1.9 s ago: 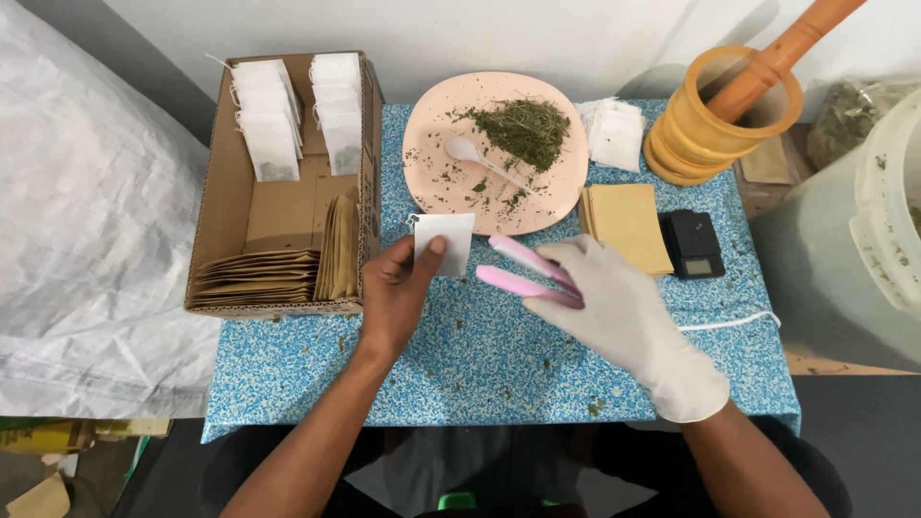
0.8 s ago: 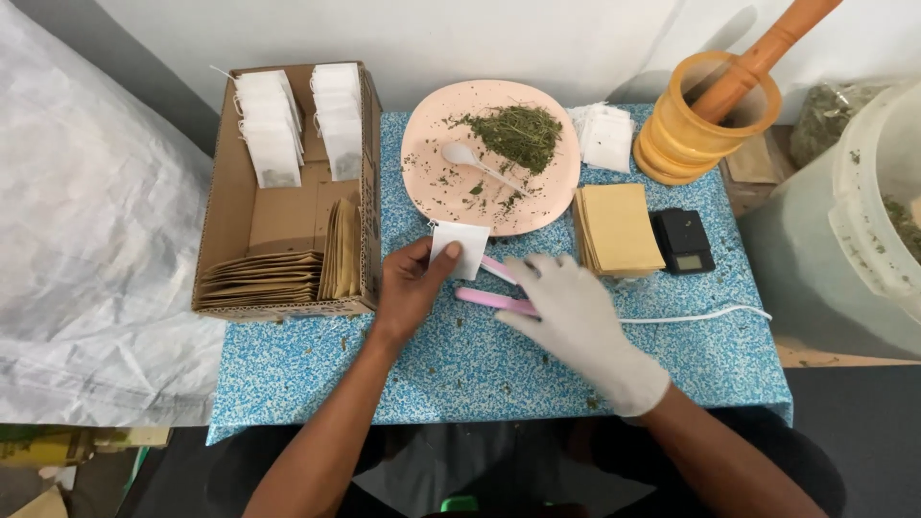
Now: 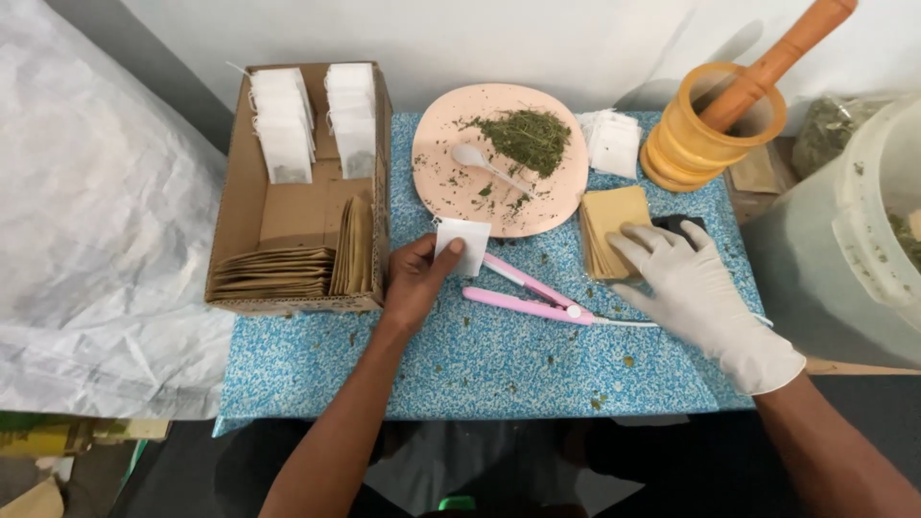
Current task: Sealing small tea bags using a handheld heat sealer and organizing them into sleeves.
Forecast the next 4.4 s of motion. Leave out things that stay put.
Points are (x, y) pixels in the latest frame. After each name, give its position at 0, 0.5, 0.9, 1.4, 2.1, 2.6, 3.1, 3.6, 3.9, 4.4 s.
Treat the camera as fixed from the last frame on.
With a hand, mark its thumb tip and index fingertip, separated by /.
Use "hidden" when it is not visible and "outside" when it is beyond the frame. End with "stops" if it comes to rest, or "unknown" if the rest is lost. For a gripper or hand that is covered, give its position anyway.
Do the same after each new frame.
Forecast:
white filled tea bag: (462, 248) (464, 248) (464, 249) (464, 247) (471, 267) (492, 292) (499, 294) (495, 303) stops
kraft paper sleeve: (620, 226) (620, 226) (621, 233) (628, 229) (552, 221) (499, 271) (488, 296) (496, 311) (486, 316) (483, 307)
left hand: (460, 239)/(467, 248) (462, 247)/(471, 242) (462, 247)/(471, 245) (462, 246)/(471, 245) (466, 267)/(477, 269) (494, 288)/(503, 287) (495, 294)/(509, 288) (500, 309)/(516, 295) (496, 303)/(513, 270) (501, 289)/(514, 293)
right hand: (615, 288)/(615, 241) (634, 277)/(636, 258) (634, 284)/(635, 266) (679, 211)/(679, 204) (593, 224)/(580, 225) (540, 251)/(519, 259) (526, 271)/(502, 268) (501, 294)/(476, 258) (506, 288)/(476, 251) (515, 293)/(494, 303)

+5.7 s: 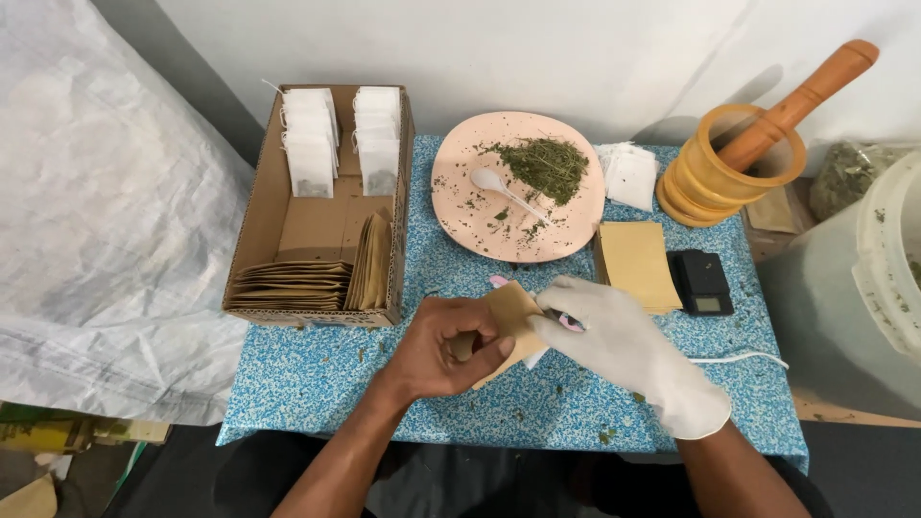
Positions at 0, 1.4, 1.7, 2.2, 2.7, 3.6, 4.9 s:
white filled tea bag: (535, 354) (551, 367) (553, 385) (550, 379) hidden hidden (574, 299)
kraft paper sleeve: (504, 331) (502, 361) (510, 364) (511, 343) (528, 364) (534, 359) (523, 332)
left hand: (512, 340)/(491, 358) (506, 322)/(490, 342) (524, 332)/(510, 343) (541, 397)/(531, 303) (544, 407)/(554, 321) (544, 390)/(560, 314) (556, 367)/(518, 296)
right hand: (539, 319)/(532, 325) (516, 303)/(537, 349) (527, 328)/(532, 355) (537, 320)/(523, 328) (527, 357)/(534, 372) (536, 355)/(529, 351) (579, 304)/(577, 291)

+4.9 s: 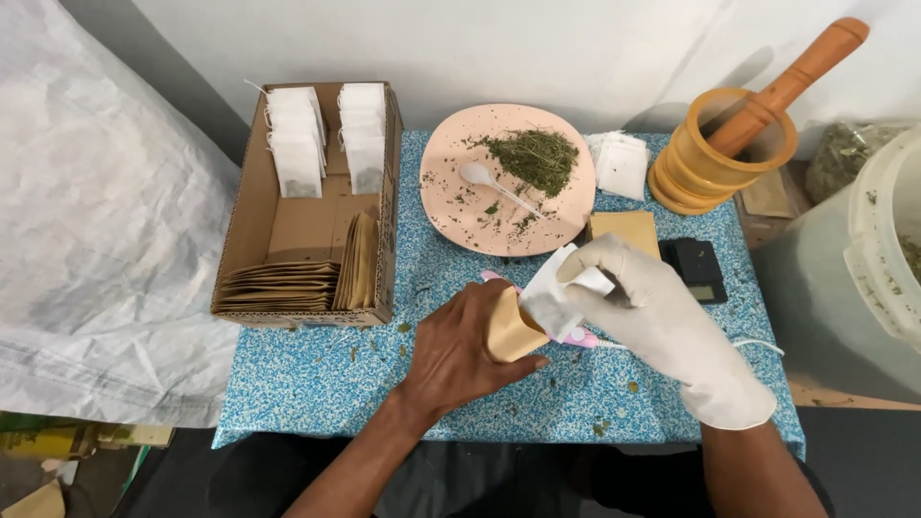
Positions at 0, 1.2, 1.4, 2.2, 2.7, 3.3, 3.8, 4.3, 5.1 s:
white filled tea bag: (561, 292) (533, 288) (525, 290) (516, 298) (513, 305) hidden hidden hidden hidden
kraft paper sleeve: (512, 327) (505, 318) (503, 315) (500, 314) (497, 311) (498, 333) (494, 348) (501, 359) (507, 362)
left hand: (546, 360)/(507, 290) (532, 352)/(490, 273) (533, 342)/(486, 274) (520, 318)/(487, 274) (515, 315)/(487, 282) (504, 357)/(524, 298) (483, 359)/(522, 321) (479, 364)/(527, 324) (496, 369)/(533, 330)
right hand: (567, 297)/(564, 284) (533, 291)/(511, 238) (520, 297)/(508, 246) (523, 298)/(510, 295) (494, 324)/(493, 320) (516, 350)/(499, 356) (506, 372)/(504, 372) (514, 366)/(513, 367) (529, 361)/(480, 312)

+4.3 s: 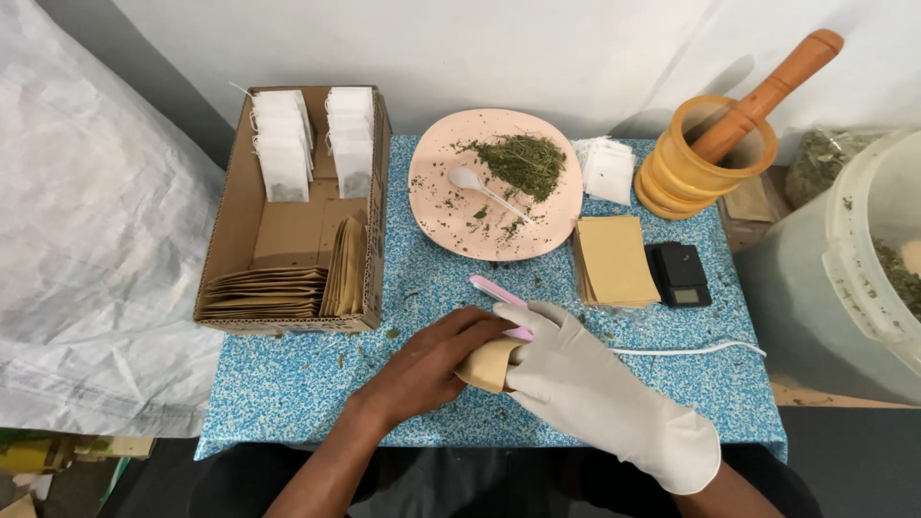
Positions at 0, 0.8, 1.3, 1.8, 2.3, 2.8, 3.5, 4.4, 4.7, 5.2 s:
kraft paper sleeve: (489, 364) (496, 366) (507, 344) (510, 346) (491, 328) (486, 306) (491, 316) (491, 321) (487, 324) (488, 332)
left hand: (468, 369)/(515, 328) (485, 373)/(521, 334) (443, 351)/(505, 298) (454, 353)/(506, 303) (489, 346)/(509, 296) (510, 347)/(523, 292) (498, 327)/(500, 334) (497, 321)/(500, 322) (489, 314)/(493, 316) (476, 316)/(474, 331)
right hand: (502, 371)/(502, 372) (518, 365)/(469, 317) (538, 361)/(558, 363) (526, 366)/(516, 358) (542, 340)/(521, 324) (507, 341)/(524, 319) (489, 335)/(489, 332) (492, 314)/(494, 338) stops

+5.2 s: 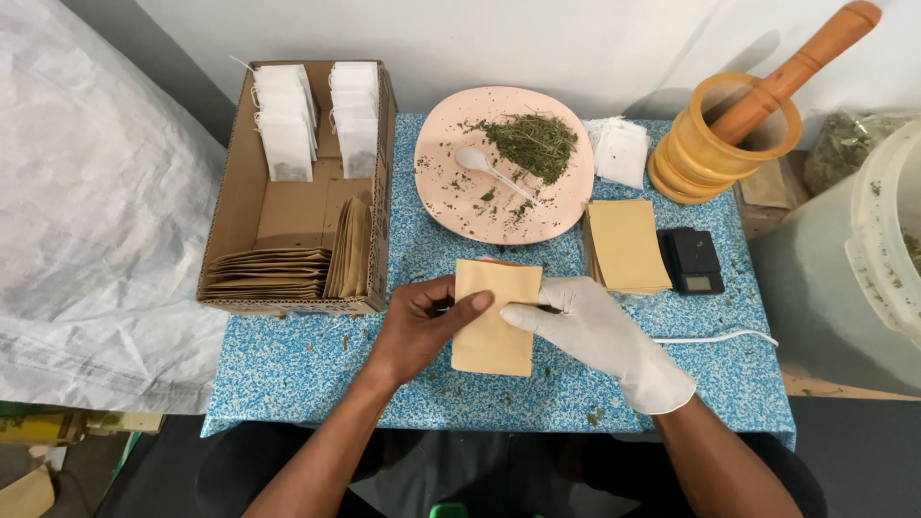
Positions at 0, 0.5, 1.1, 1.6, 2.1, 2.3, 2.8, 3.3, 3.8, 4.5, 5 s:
pink handheld heat sealer: (553, 297) (553, 297) (553, 297) (553, 297) (553, 297) (553, 297) (553, 297) (531, 303) (575, 267) (556, 293) (552, 292)
kraft paper sleeve: (495, 317) (498, 327) (494, 331) (491, 335) (486, 339) (493, 339) (480, 291) (469, 283) (459, 275) (498, 309) (500, 314)
left hand: (483, 300)/(481, 315) (467, 301)/(472, 312) (473, 299)/(477, 308) (463, 292)/(470, 295) (468, 293)/(479, 278) (470, 291)/(478, 265) (482, 294)/(488, 286) (469, 285)/(475, 280) (463, 273)/(468, 273) (489, 316)/(499, 286) (496, 317)/(508, 303)
right hand: (497, 302)/(501, 327) (505, 309)/(524, 339) (509, 311)/(536, 349) (504, 302)/(541, 341) (508, 296)/(506, 315) (513, 293)/(503, 306) (558, 255)/(551, 231) (522, 337)/(543, 289) (583, 296)/(588, 259) (544, 322)/(546, 287) (540, 317)/(548, 298)

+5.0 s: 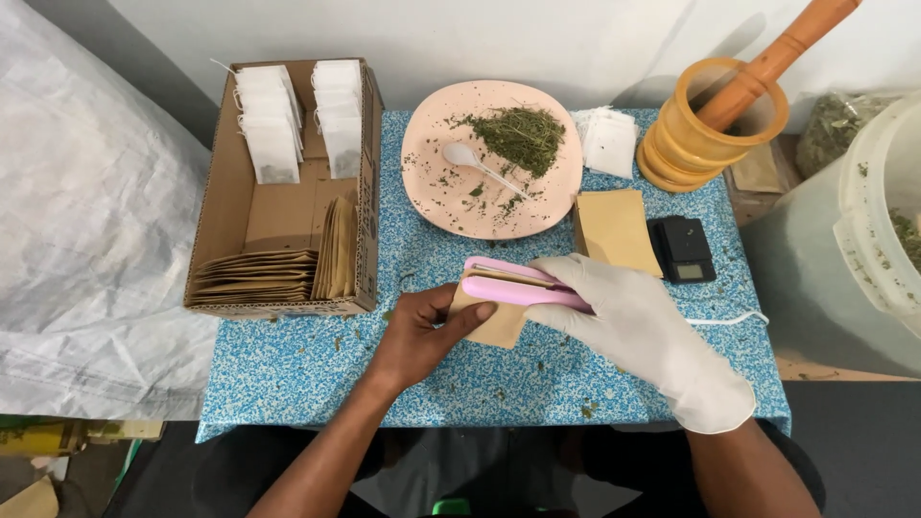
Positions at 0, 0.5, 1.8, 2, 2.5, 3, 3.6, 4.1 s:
pink handheld heat sealer: (528, 286) (528, 288) (514, 298) (515, 297) (513, 295) (509, 292) (511, 292) (501, 294)
left hand: (485, 312)/(498, 298) (486, 314)/(498, 294) (477, 310)/(480, 277) (477, 306)/(479, 275) (477, 301)/(480, 271) (468, 294)/(471, 269) stops
right hand: (529, 311)/(537, 292) (528, 310)/(536, 293) (513, 308)/(507, 287) (509, 308)/(502, 283) (506, 307)/(502, 277) (518, 306)/(500, 268) (517, 303)/(497, 261) (511, 300)/(468, 270)

